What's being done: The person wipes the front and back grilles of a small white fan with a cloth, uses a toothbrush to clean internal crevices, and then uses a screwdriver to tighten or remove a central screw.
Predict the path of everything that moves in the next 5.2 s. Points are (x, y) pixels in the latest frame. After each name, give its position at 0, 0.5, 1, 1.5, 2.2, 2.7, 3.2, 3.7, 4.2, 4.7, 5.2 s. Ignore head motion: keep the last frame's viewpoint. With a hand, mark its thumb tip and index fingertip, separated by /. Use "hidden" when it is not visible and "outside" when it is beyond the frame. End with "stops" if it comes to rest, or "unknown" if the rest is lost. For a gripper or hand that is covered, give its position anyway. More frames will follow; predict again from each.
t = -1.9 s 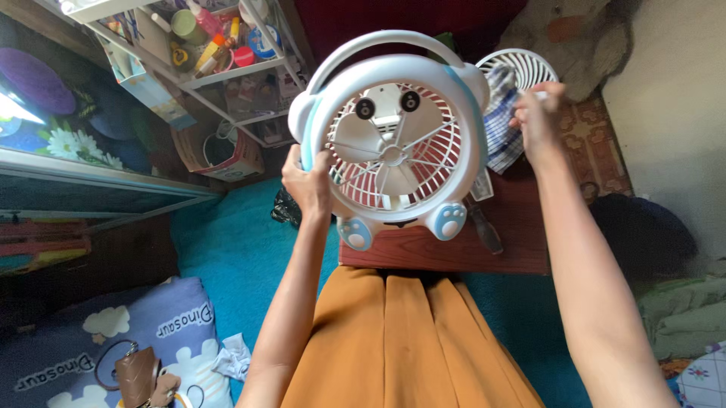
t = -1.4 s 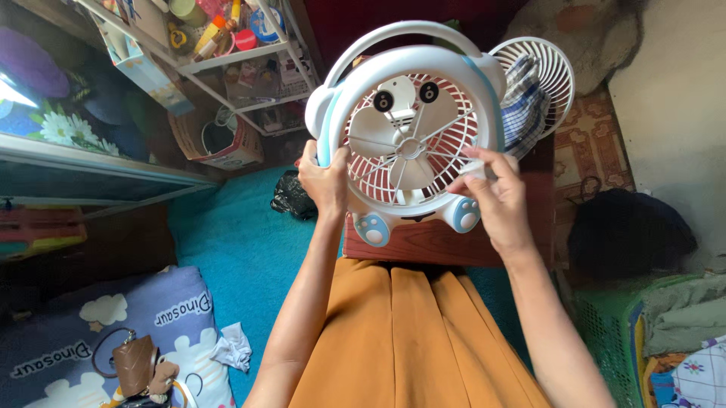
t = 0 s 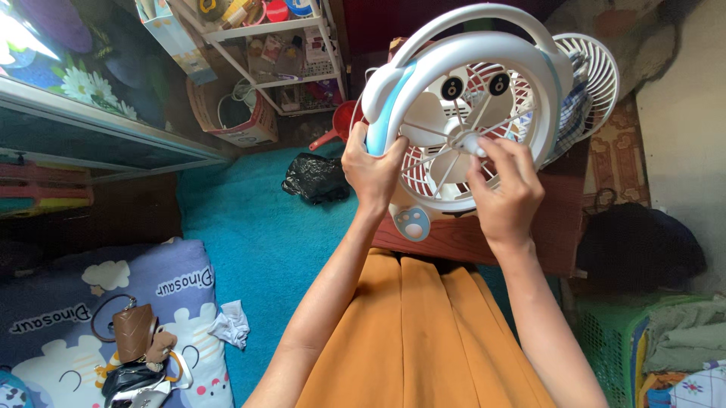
small white and blue fan: (463, 119) (469, 122) (471, 129) (476, 132) (473, 136) (464, 136) (472, 139) (476, 139) (466, 133) (454, 139) (438, 173)
small white plastic cap: (473, 144) (477, 150) (480, 160) (479, 162) (477, 176) hidden hidden hidden (466, 200) (514, 199) (502, 201)
left hand: (399, 137)/(379, 142) (406, 141)/(383, 146) (408, 152)/(382, 155) (411, 159)/(386, 154) (407, 159)/(385, 151) (400, 153)/(382, 148) (405, 159)/(385, 157) (413, 162)/(390, 154) (397, 148)/(380, 143) (382, 146)/(368, 135) (376, 158)/(365, 155)
right hand: (473, 160)/(482, 139) (474, 165)/(482, 148) (480, 175)/(487, 160) (482, 176)/(487, 163) (469, 180)/(495, 155) (460, 190)/(463, 182) (449, 212)/(457, 210) (443, 205)/(454, 203) (459, 202)/(471, 202) (524, 201)/(525, 194) (517, 199)/(511, 194)

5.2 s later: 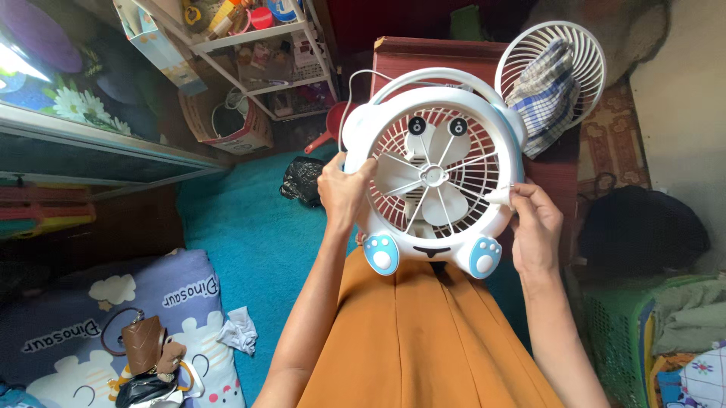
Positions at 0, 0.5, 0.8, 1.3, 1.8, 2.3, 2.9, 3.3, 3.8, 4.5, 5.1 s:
small white plastic cap: (499, 196) (489, 196) (489, 185) (456, 193) (445, 182) (437, 176) (435, 177) (431, 176) stops
left hand: (370, 163)/(359, 161) (381, 167)/(354, 169) (411, 179)/(387, 155) (442, 196)/(447, 185) (406, 190)/(405, 175) (395, 180)/(390, 176) (407, 187)/(406, 180) stops
right hand: (514, 193)/(508, 189) (503, 199)/(501, 190) (494, 195)/(498, 180) (459, 206)/(467, 194) (451, 193)/(453, 175) (446, 187)/(447, 169) (444, 186)/(445, 168) (438, 181)/(441, 165) (436, 182)/(439, 166) (431, 181)/(437, 168) (428, 183)/(435, 171)

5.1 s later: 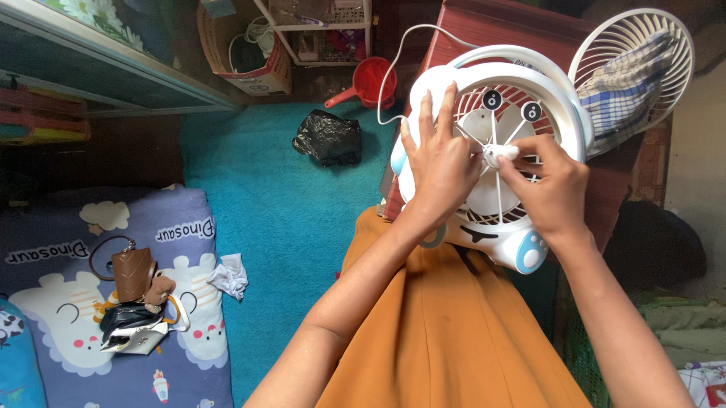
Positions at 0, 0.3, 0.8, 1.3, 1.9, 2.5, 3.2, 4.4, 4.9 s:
left hand: (479, 162)/(477, 156) (478, 158)/(474, 156) (484, 158)/(477, 153) (486, 158)/(480, 151) (495, 157)/(508, 139) (505, 161)/(509, 138) (502, 162)/(509, 137) (498, 159)/(506, 134) (495, 163)/(500, 140)
right hand: (500, 160)/(513, 149) (503, 156)/(516, 147) (499, 157)/(512, 145) (508, 163)/(507, 142) (657, 169)/(660, 159) (638, 160)/(642, 153) (524, 154)/(520, 145) (514, 151)/(513, 146) (523, 150)/(524, 142)

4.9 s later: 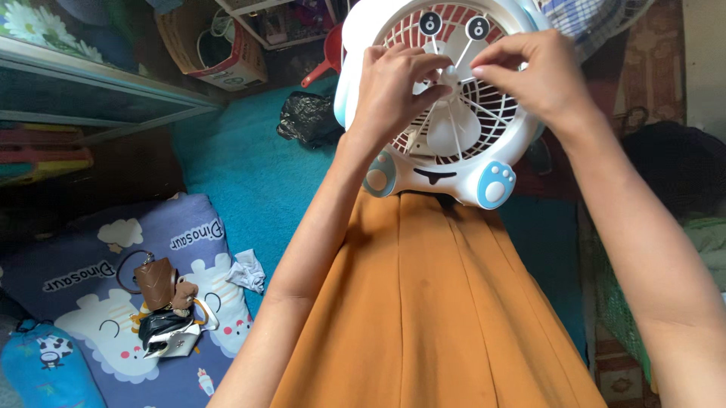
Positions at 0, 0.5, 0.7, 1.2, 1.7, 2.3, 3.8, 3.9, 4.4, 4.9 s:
small white and blue fan: (445, 86) (444, 90) (447, 82) (449, 77) (450, 78) (460, 70) stops
small white plastic cap: (449, 77) (450, 75) (453, 77) (455, 75) (454, 78) (460, 72) stops
screwdriver with gray and red handle: (538, 152) (538, 152) (538, 152) (538, 152) (538, 152) (615, 114) (555, 67) (562, 62) (549, 67) (542, 69)
left hand: (449, 90)/(448, 63) (449, 84)/(449, 62) (451, 90)/(453, 64) (452, 88)/(455, 59) (452, 87)/(458, 60) (447, 79)/(457, 42) (451, 86)/(461, 61) stops
right hand: (479, 69)/(479, 59) (471, 79)/(468, 71) (468, 81)/(466, 72) (468, 87)/(466, 82) (573, 116)/(586, 104) (633, 130)/(639, 115) (583, 88)/(580, 55) (588, 83)/(586, 49) (569, 86)/(568, 55) (571, 82)/(557, 49)

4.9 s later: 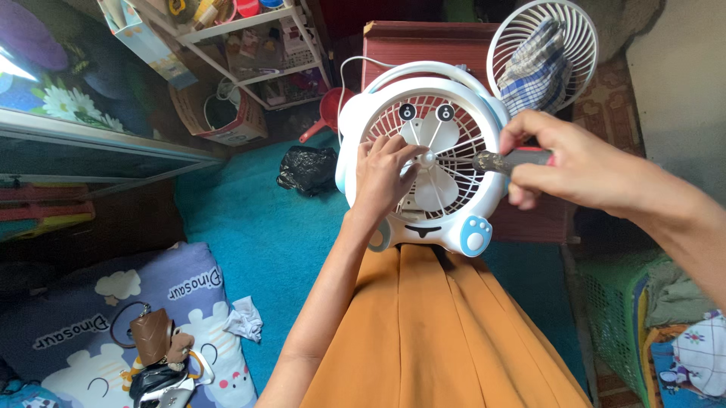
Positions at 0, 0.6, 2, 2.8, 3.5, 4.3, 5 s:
screwdriver with gray and red handle: (488, 162) (480, 174) (461, 165) (471, 169) (469, 164) (484, 169) (490, 158)
right hand: (508, 177)/(496, 149) (464, 181)/(504, 162) (477, 173)/(473, 139) (480, 176)/(480, 140) (466, 174)/(483, 141) (488, 179)/(484, 152) (488, 168)/(511, 120)

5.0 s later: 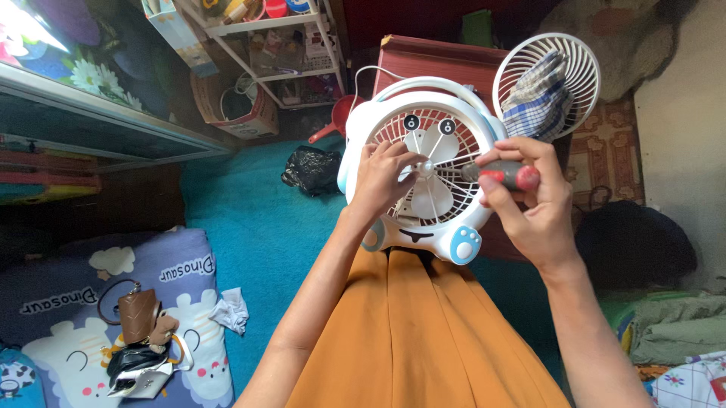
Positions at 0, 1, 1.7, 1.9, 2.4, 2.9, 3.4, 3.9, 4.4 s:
small white and blue fan: (423, 167) (424, 171) (425, 172) (424, 169) (417, 168) (413, 147) (414, 122) (423, 131) (413, 125)
small white plastic cap: (425, 168) (426, 174) (417, 181) stops
screwdriver with gray and red handle: (482, 172) (463, 172) (481, 163) (478, 172) (476, 207) (477, 221) (464, 206) (467, 215) (471, 218)
left hand: (414, 175)/(425, 160) (416, 178)/(427, 163) (393, 162)/(397, 137) (372, 102)/(362, 79) (418, 90)/(378, 102) (396, 71)/(363, 85) (380, 89)/(353, 100) (391, 114)/(368, 101) (429, 184)/(399, 149)
right hand: (480, 184)/(506, 142) (475, 182)/(468, 141) (474, 144)/(501, 142) (473, 154)/(494, 153) (482, 230)/(492, 199) (490, 254)/(509, 226) (463, 227)/(480, 208) (465, 230)/(476, 219) (474, 236)/(489, 224)

